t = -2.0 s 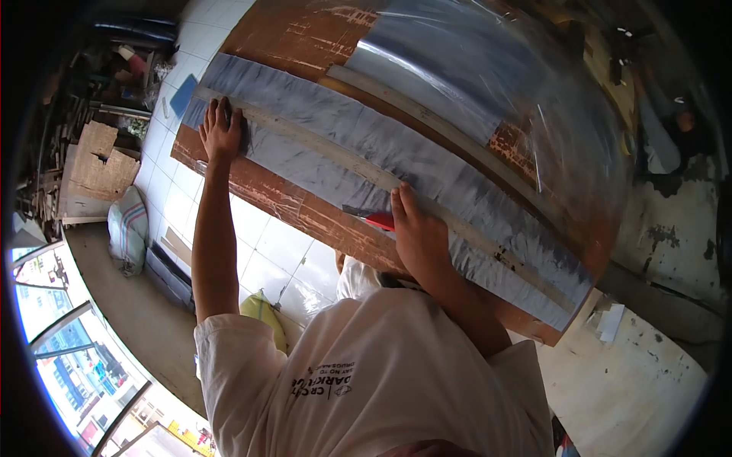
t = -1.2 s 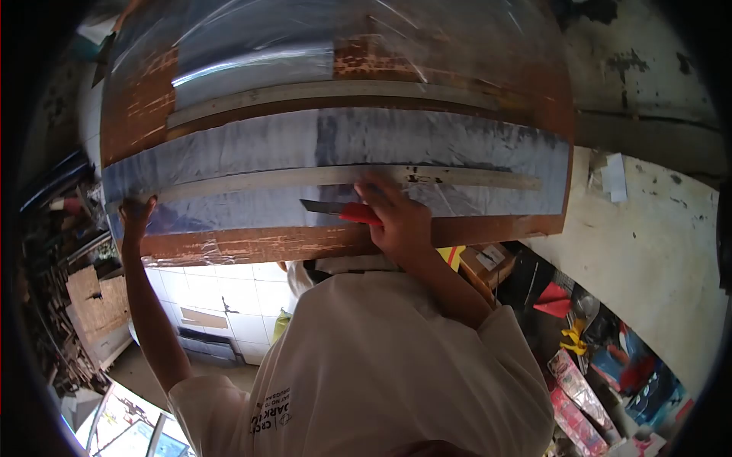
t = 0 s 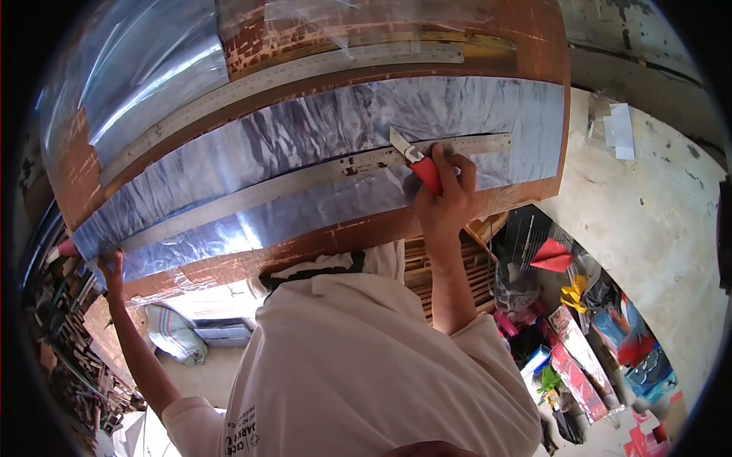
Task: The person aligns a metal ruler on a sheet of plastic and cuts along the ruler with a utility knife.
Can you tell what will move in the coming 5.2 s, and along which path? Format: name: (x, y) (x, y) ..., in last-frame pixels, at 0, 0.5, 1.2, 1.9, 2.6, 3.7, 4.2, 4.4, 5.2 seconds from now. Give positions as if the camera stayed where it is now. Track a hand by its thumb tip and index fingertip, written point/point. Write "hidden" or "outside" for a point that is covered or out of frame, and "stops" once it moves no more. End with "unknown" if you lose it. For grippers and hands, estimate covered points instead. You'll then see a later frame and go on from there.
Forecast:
long metal ruler: (272, 190) (266, 191) (267, 189) (230, 200) (198, 212) (203, 212) (207, 209) (206, 208) (219, 211)
left hand: (117, 252)/(99, 250) (118, 251)/(98, 250) (119, 251)/(99, 251) (125, 247)/(101, 251) (121, 247)/(109, 250) (144, 239)/(127, 245) (185, 224)/(131, 239) (184, 226)/(142, 239) (199, 218)/(142, 232)
right hand: (435, 176)/(436, 146) (434, 174)/(435, 147) (433, 170)/(435, 147) (433, 172)/(432, 147) (418, 176)/(430, 146) (421, 181)/(429, 148) (422, 185)/(428, 150) (422, 185)/(429, 149) (418, 178)/(432, 148)

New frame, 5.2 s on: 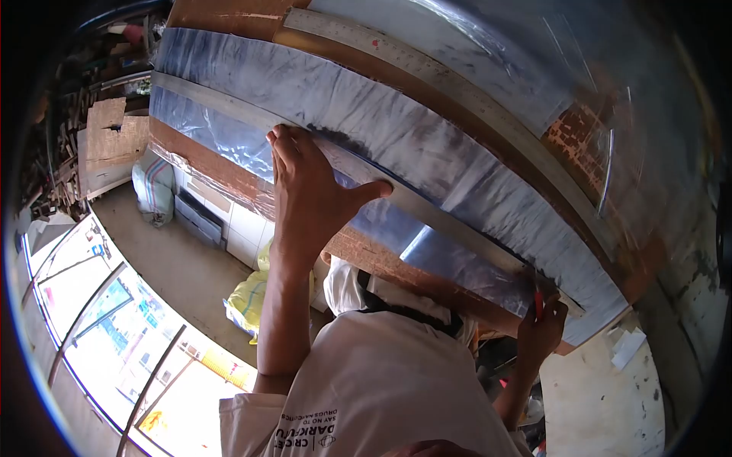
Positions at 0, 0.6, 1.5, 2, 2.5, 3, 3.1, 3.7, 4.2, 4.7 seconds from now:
long metal ruler: (395, 194) (400, 193) (467, 236) (455, 230) (416, 201) (393, 187) (390, 186) (359, 166) (364, 166) (371, 174)
red utility knife: (539, 302) (539, 302) (530, 298) (527, 301) (535, 298) (567, 274) (520, 247) (390, 189) (414, 202) (453, 231)
left hand: (378, 187)/(295, 128) (383, 185)/(301, 129) (388, 187)/(335, 150) (382, 185)/(350, 156) (454, 233)/(365, 166) (453, 233)/(360, 169) (452, 233)/(359, 169) (447, 225)/(357, 169) (447, 223)/(357, 171) (451, 229)/(352, 169)
right hand: (535, 304)/(555, 292) (535, 302)/(555, 291) (530, 311)/(558, 294) (529, 313)/(553, 292) (535, 311)/(557, 291) (544, 295)/(565, 259) (515, 279)/(528, 231) (444, 234)/(389, 191) (460, 247)/(412, 206) (496, 274)/(451, 232)

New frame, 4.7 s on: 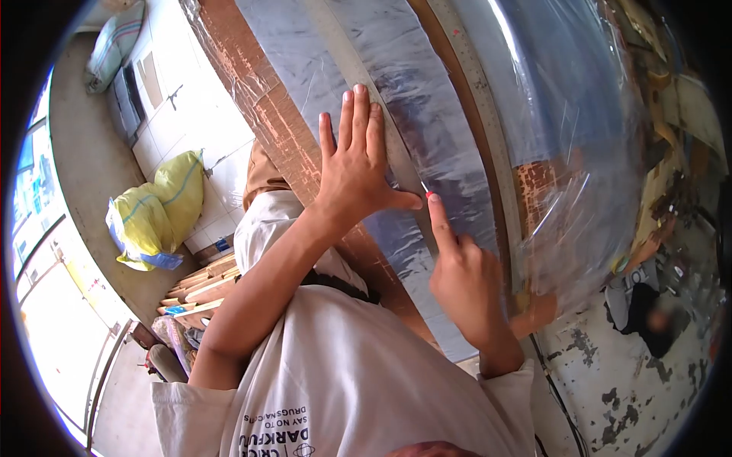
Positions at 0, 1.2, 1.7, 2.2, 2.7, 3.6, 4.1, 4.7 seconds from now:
long metal ruler: (380, 117) (375, 104) (378, 106) (379, 117) (388, 133) (384, 125) (382, 121) (386, 131)
red utility knife: (430, 197) (405, 129) (410, 154) (420, 179) (432, 212) (408, 146) (403, 147) (431, 208)
right hand: (446, 250)/(434, 194) (425, 175)/(411, 123) (429, 207)/(414, 149) (440, 236)/(425, 178) (448, 264)/(435, 214) (425, 187)/(410, 135) (428, 205)/(412, 151) (450, 261)/(435, 208)

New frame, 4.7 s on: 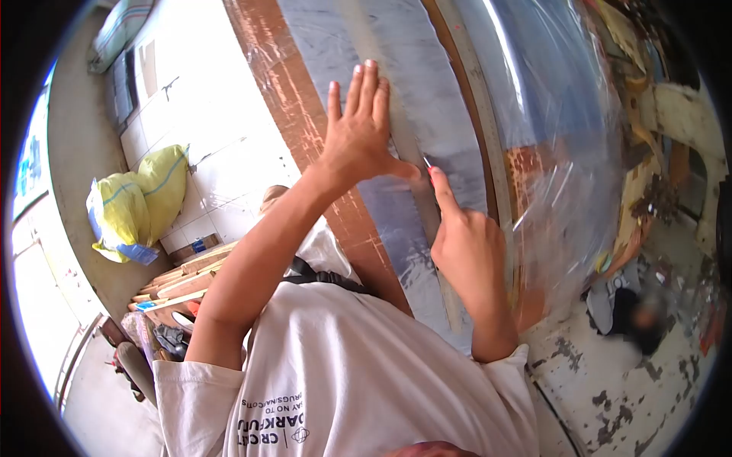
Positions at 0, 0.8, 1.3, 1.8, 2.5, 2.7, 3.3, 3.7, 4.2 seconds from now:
long metal ruler: (391, 103) (394, 105) (382, 100) (374, 77) (354, 3) outside outside outside (360, 31)
red utility knife: (432, 170) (457, 254) (432, 246) (432, 246) (436, 218) (373, 89) (355, 79) (353, 79) (354, 72)
left hand: (411, 174)/(378, 77) (412, 178)/(386, 73) (396, 116)/(388, 67) (367, 66)/(376, 33) outside outside outside outside outside
right hand: (450, 227)/(438, 169) (440, 252)/(461, 243) (434, 256)/(445, 236) (435, 254)/(446, 236) (439, 211)/(441, 210) (381, 99)/(394, 62) (373, 92)/(377, 55) (372, 97)/(379, 55) (361, 99)/(385, 65)

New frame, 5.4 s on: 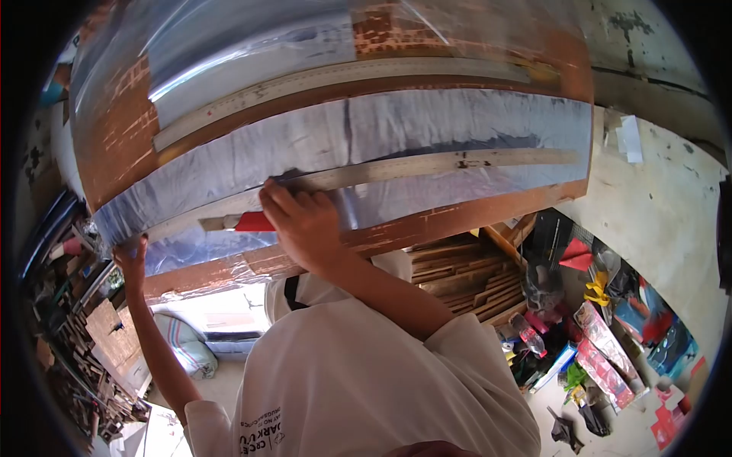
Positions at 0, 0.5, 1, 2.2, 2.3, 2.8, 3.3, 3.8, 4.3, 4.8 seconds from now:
long metal ruler: (315, 182) (328, 195) (330, 205) (329, 178) (326, 184) (342, 174) (333, 175) (315, 176) (312, 177) (320, 176)
red utility knife: (249, 222) (477, 174) (471, 172) (477, 162) (476, 162) (471, 169) (481, 172) (386, 161) (386, 165) (408, 160)
left hand: (145, 241)/(115, 242) (135, 247)/(108, 246) (128, 252)/(107, 251) (136, 241)/(103, 253) (147, 239)/(115, 242) (423, 206)/(410, 177) (441, 209)/(420, 170) (442, 212)/(421, 171) stops
right hand: (279, 212)/(268, 195) (477, 184)/(493, 151) (479, 179)/(489, 149) (483, 173)/(484, 149) (482, 173)/(483, 149) (484, 174)/(482, 151) (485, 182)/(478, 150) (425, 166)/(384, 156) (437, 164)/(387, 171) (456, 158)/(408, 164)

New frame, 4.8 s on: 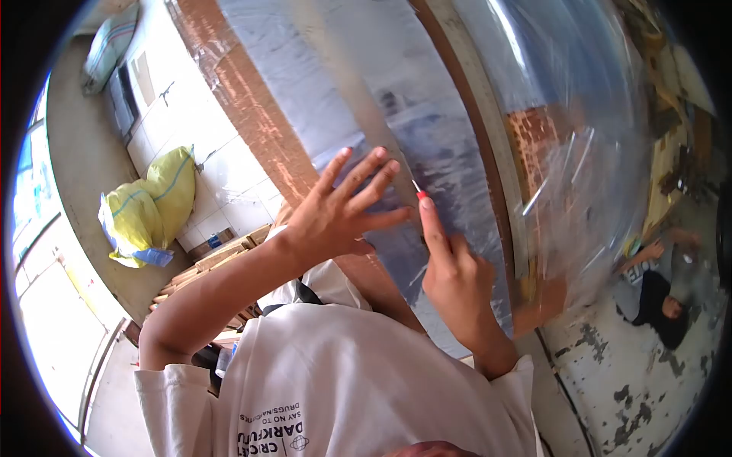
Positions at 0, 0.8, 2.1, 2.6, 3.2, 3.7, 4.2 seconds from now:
long metal ruler: (361, 105) (371, 138) (369, 114) (377, 145) (382, 145) (371, 117) (374, 119)
red utility knife: (422, 197) (457, 278) (425, 191) (454, 260) (463, 278) (434, 173) (418, 168)
right hand: (440, 244)/(425, 200) (469, 321)/(464, 282) (443, 244)/(430, 192) (456, 300)/(461, 257) (471, 319)/(471, 281) (446, 230)/(442, 179) (434, 219)/(429, 169)

